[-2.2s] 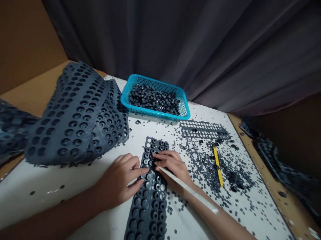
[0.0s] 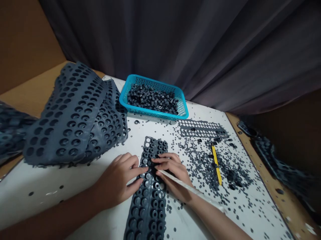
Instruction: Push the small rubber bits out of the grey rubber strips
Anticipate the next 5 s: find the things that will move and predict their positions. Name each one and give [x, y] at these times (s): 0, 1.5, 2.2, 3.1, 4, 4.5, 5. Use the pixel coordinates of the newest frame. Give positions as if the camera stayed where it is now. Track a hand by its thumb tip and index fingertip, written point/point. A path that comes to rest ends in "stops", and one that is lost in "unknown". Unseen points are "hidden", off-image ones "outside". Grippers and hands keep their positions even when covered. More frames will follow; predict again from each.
thin white stick: [191, 190] [183, 199] [183, 189] [193, 184] [176, 181] [178, 177] [168, 187]
grey rubber strip with round bits: [149, 189] [150, 189] [149, 190] [149, 195] [147, 196] [147, 192] [147, 198]
left hand: [140, 176]/[149, 171] [140, 176]/[146, 174] [140, 176]/[146, 174] [141, 177]/[149, 172] [139, 184]/[146, 181] [139, 178]/[145, 176] [137, 187]/[142, 181]
right hand: [157, 172]/[156, 171] [148, 169]/[148, 169] [150, 170]/[149, 170] [159, 171]/[157, 171] [151, 178]/[149, 172] [166, 171]/[163, 169] [154, 190]/[153, 183]

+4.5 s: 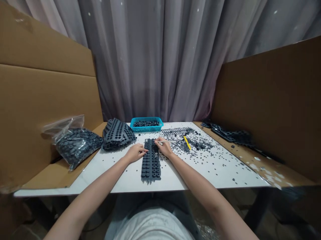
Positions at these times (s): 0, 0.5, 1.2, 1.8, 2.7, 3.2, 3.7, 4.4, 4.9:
thin white stick: [161, 143] [158, 148] [160, 149] [159, 147] [159, 151] [161, 157] [159, 151] [158, 155] [166, 155]
left hand: [145, 151]/[148, 151] [144, 152]/[147, 151] [145, 154]/[147, 154] [144, 154]/[147, 154] [145, 154]/[147, 154] [146, 156]/[147, 154] [145, 153]/[146, 151] [146, 157]/[146, 154] [146, 158]/[146, 154]
right hand: [155, 141]/[154, 142] [151, 149]/[151, 149] [151, 149]/[150, 150] [151, 151]/[151, 151] [151, 153]/[151, 153] [151, 154]/[150, 155] [153, 151]/[153, 151] [151, 157]/[151, 157] [155, 151]/[153, 152]

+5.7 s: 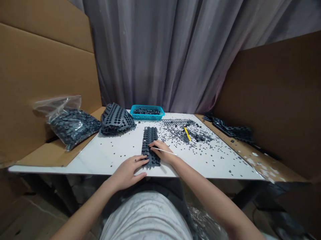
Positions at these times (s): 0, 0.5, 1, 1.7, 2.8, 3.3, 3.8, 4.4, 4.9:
thin white stick: [164, 151] [164, 148] [166, 153] [167, 148] [167, 149] [168, 151] [166, 161] [167, 152] [168, 157]
right hand: [151, 148]/[150, 148] [151, 150]/[151, 150] [151, 150]/[148, 150] [151, 150]/[151, 150] [153, 153]/[151, 153] [152, 154]/[150, 154] [151, 152]/[148, 153] [151, 157]/[150, 157] [151, 157]/[148, 157]

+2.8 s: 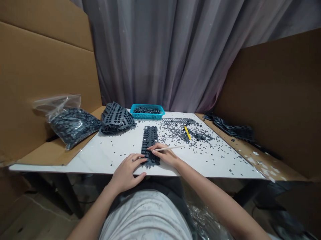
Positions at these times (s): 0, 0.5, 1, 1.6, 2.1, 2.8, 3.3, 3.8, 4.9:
thin white stick: [168, 149] [168, 150] [166, 160] [167, 152] [168, 156] [170, 154] [168, 155] [169, 169] [165, 155]
right hand: [153, 152]/[152, 152] [152, 153]/[151, 153] [151, 151]/[148, 153] [151, 156]/[150, 157] [151, 156]/[148, 156] [156, 148]/[153, 148] [152, 160]/[150, 160] [150, 161]/[148, 161] [148, 161]/[147, 161]

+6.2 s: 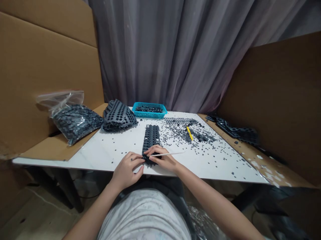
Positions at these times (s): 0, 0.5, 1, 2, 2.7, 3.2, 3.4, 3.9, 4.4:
thin white stick: [166, 154] [166, 156] [166, 161] [167, 152] [165, 156] [166, 164] [166, 155] [166, 154] [162, 159]
right hand: [150, 157]/[148, 157] [149, 159]/[147, 159] [148, 160]/[145, 160] [151, 152]/[148, 152] [149, 157]/[147, 156] [149, 153]/[146, 154] [151, 150]/[149, 149] [149, 154]/[148, 153] [148, 151]/[146, 151]

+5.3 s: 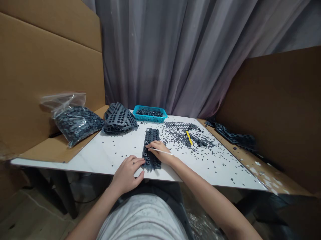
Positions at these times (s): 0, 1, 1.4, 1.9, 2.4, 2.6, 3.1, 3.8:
thin white stick: [161, 151] [162, 148] [160, 145] [160, 136] [168, 133] [160, 136] [155, 139] [159, 140]
left hand: [142, 171]/[147, 162] [142, 171]/[147, 162] [142, 171]/[147, 162] [142, 170]/[147, 161] [145, 166]/[147, 162] stops
right hand: [149, 149]/[147, 148] [150, 145]/[148, 144] [149, 146]/[149, 146] [156, 135]/[154, 134] [162, 131]/[161, 132] [151, 136]/[150, 136] [150, 139]/[149, 139] [149, 138]/[148, 139]

